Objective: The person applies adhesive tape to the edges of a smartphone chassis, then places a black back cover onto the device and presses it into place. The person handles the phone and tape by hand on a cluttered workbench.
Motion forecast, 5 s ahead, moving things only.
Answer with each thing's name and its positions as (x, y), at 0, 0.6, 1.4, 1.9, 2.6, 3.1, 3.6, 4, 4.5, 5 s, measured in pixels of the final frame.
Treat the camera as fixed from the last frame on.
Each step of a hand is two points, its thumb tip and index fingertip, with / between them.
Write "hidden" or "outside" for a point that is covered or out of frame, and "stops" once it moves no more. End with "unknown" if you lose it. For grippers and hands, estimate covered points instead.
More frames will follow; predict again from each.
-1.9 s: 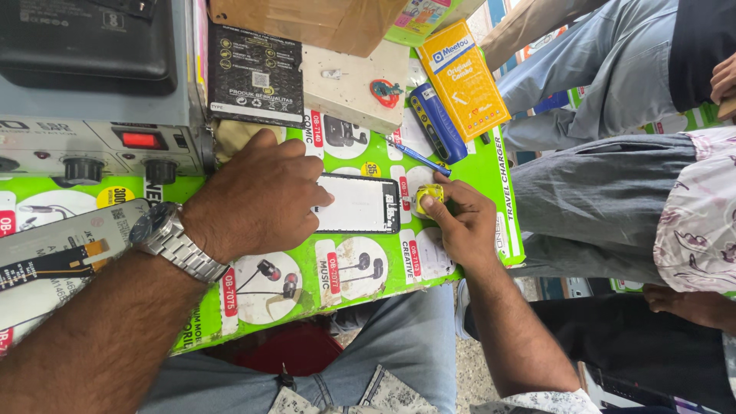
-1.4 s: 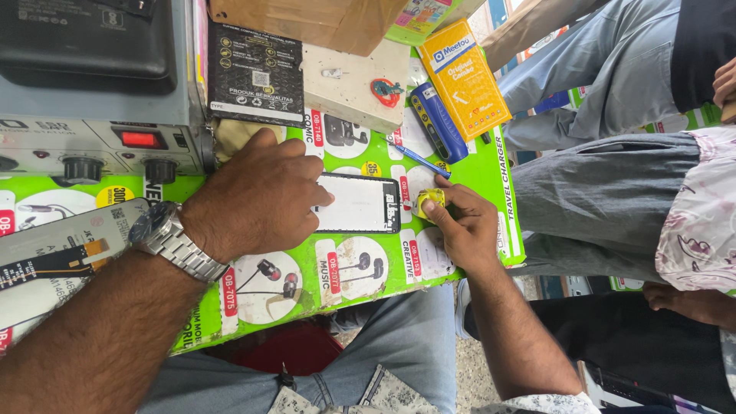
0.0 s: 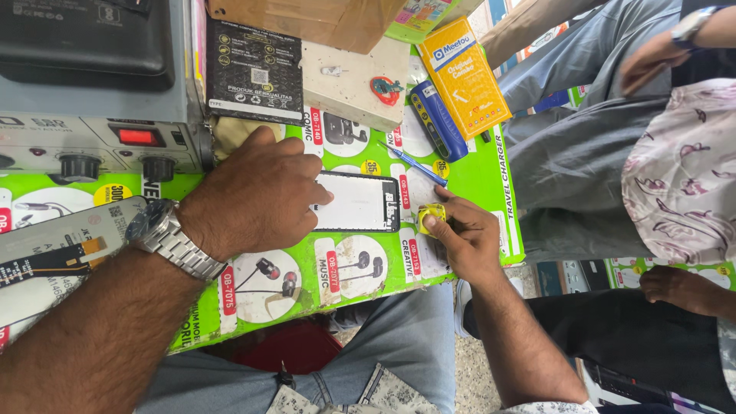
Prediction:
smartphone chassis with silver inner plate: (335, 202) (332, 202) (331, 216) (334, 234) stops
yellow adhesive tube: (431, 219) (429, 227) (424, 230) (417, 180) (400, 173) (402, 174) (402, 179) (402, 183) stops
left hand: (308, 216)/(320, 205) (307, 218)/(318, 205) (310, 196)/(315, 160) (314, 209)/(312, 193) (319, 217)/(325, 207) stops
right hand: (426, 219)/(426, 218) (424, 228)/(422, 223) (431, 233)/(414, 222) (417, 175)/(408, 174) (395, 175)/(400, 174) (396, 176)/(401, 176) (397, 181)/(402, 180) (398, 185)/(402, 184) stops

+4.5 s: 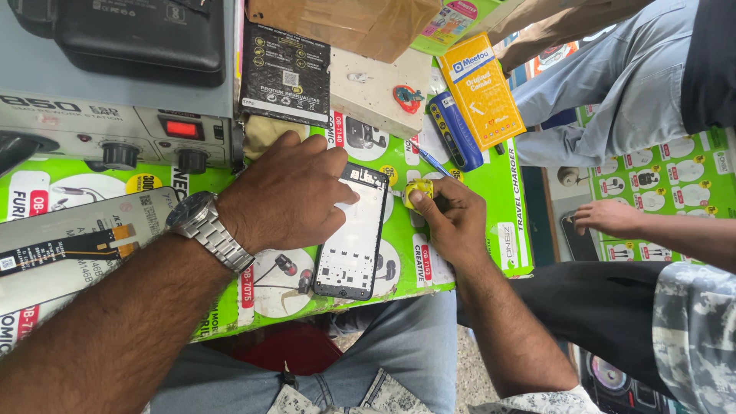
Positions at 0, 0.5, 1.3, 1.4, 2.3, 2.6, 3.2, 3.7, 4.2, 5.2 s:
yellow adhesive tube: (417, 192) (417, 192) (415, 202) (414, 202) (413, 214) (413, 219) (410, 229) (408, 239) (408, 247) (405, 267)
right hand: (414, 195)/(415, 197) (414, 193)/(414, 193) (411, 204)/(415, 203) (411, 205)/(415, 204) (411, 217)/(413, 220) (409, 222)/(412, 223) (406, 234)/(407, 229) (405, 244)/(405, 239) (405, 253)/(403, 246) (402, 274)/(403, 266)

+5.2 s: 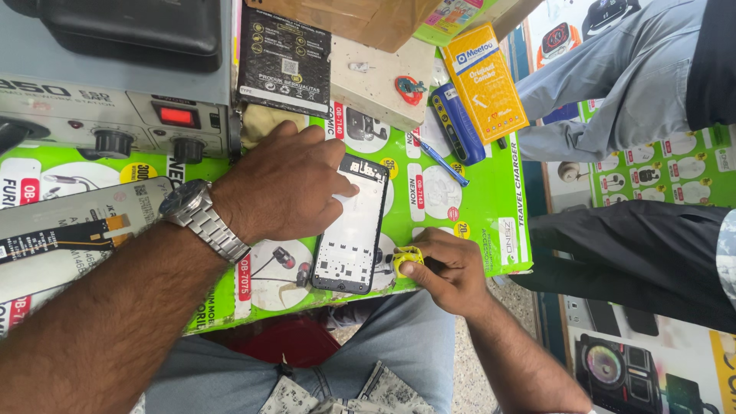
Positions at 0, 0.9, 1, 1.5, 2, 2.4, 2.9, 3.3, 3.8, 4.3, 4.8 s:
smartphone chassis with silver inner plate: (350, 224) (351, 223) (351, 222) (351, 226) (353, 230) (366, 205) stops
yellow adhesive tube: (407, 261) (404, 274) (404, 275) (404, 285) (377, 386) (442, 290) (453, 208) (450, 210) (450, 213) (451, 216) (449, 219)
left hand: (335, 206)/(344, 197) (336, 204)/(346, 196) (336, 204)/(342, 198) (336, 206)/(343, 199) (342, 193)/(369, 144) (337, 170)/(337, 139) (345, 200)/(354, 187) (341, 201)/(344, 190) stops
right hand: (404, 268)/(404, 260) (402, 281)/(402, 269) (402, 282)/(402, 270) (401, 295)/(400, 282) (381, 404)/(364, 369) (442, 306)/(428, 283) (448, 210)/(453, 207) (446, 213)/(450, 210) (446, 215)/(450, 214) (448, 217)/(451, 217) (447, 219)/(451, 221)

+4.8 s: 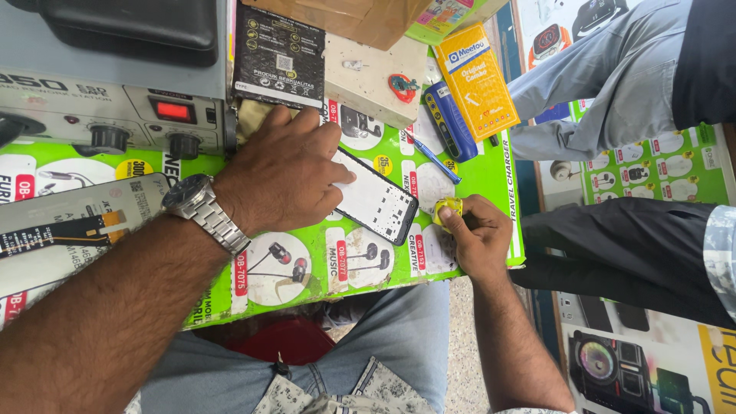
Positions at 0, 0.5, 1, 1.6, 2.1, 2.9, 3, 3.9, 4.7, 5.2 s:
smartphone chassis with silver inner plate: (362, 192) (361, 192) (364, 192) (368, 231) (349, 162) stops
yellow adhesive tube: (446, 212) (445, 214) (461, 199) (430, 146) (417, 188) (437, 108) (438, 100) (453, 20) hidden hidden
left hand: (336, 195)/(340, 185) (335, 194)/(340, 185) (336, 194)/(341, 185) (339, 218)/(340, 208) (358, 271)/(356, 265) (344, 189)/(343, 183) (348, 172)/(344, 167) (346, 87)/(336, 83) (342, 82)/(332, 79) (337, 81)/(329, 76)
right hand: (444, 212)/(448, 214) (442, 214)/(447, 218) (458, 199)/(458, 199) (429, 152)/(447, 127) (408, 188)/(419, 178) (431, 120)/(447, 100) (436, 113)/(452, 92) (445, 15)/outside (420, 13)/(429, 16) (417, 13)/(425, 17)

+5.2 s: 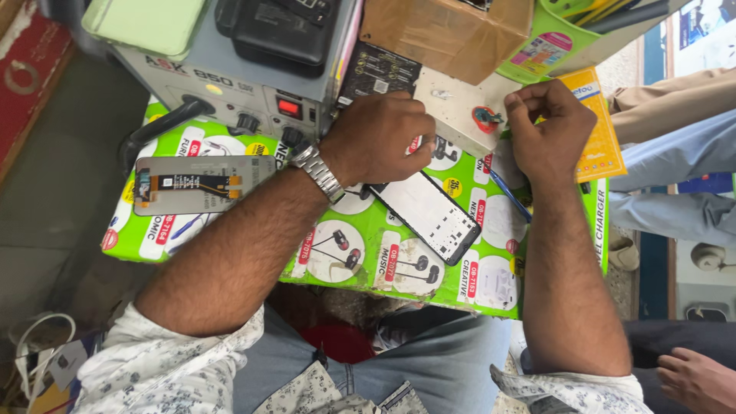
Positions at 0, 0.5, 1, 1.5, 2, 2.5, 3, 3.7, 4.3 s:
black display panel with orange flex cable: (205, 185) (205, 185) (205, 185) (198, 183) (206, 193) (216, 200) (407, 163) (459, 128) (440, 95)
left hand: (426, 146)/(421, 140) (425, 145)/(415, 142) (318, 227)/(311, 219) (158, 242)/(163, 170) (164, 254)/(174, 168) (177, 259)/(190, 173) (357, 208)/(403, 137) (465, 146)/(466, 109) (446, 139)/(442, 73)
right hand: (515, 96)/(522, 99) (515, 99)/(519, 102) (495, 101)/(504, 104) (507, 94)/(517, 97) (511, 90)/(520, 92) (510, 95)/(518, 97) (485, 173)/(466, 141) (517, 119)/(508, 109) (507, 106)/(521, 84)

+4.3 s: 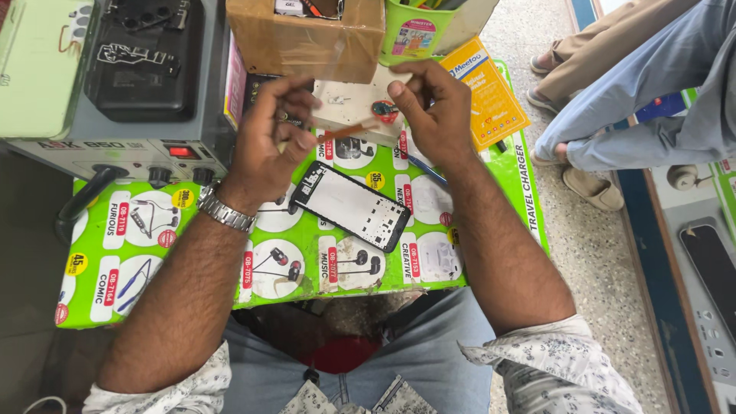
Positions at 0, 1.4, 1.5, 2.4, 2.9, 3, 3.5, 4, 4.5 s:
smartphone chassis with silver inner plate: (352, 206) (398, 121) (403, 112) (423, 94) (417, 98) (417, 99) (419, 99) (404, 108) (381, 126)
black display panel with orange flex cable: (316, 101) (290, 68) (296, 77) (327, 107) (331, 111) (331, 111) (336, 117) (335, 116) (334, 101)
left hand: (313, 143)/(305, 82) (299, 128)/(262, 65) (303, 130)/(266, 68) (328, 150)/(293, 86) (332, 153)/(295, 89) (333, 153)/(296, 90) (335, 158)/(296, 91) (335, 156)/(301, 91) (335, 154)/(309, 87)
right hand: (387, 93)/(394, 69) (409, 136)/(421, 36) (417, 125)/(435, 23) (447, 115)/(478, 19) (440, 119)/(472, 20) (439, 121)/(471, 23) (441, 120)/(473, 23) (424, 125)/(452, 34) (400, 128)/(415, 51)

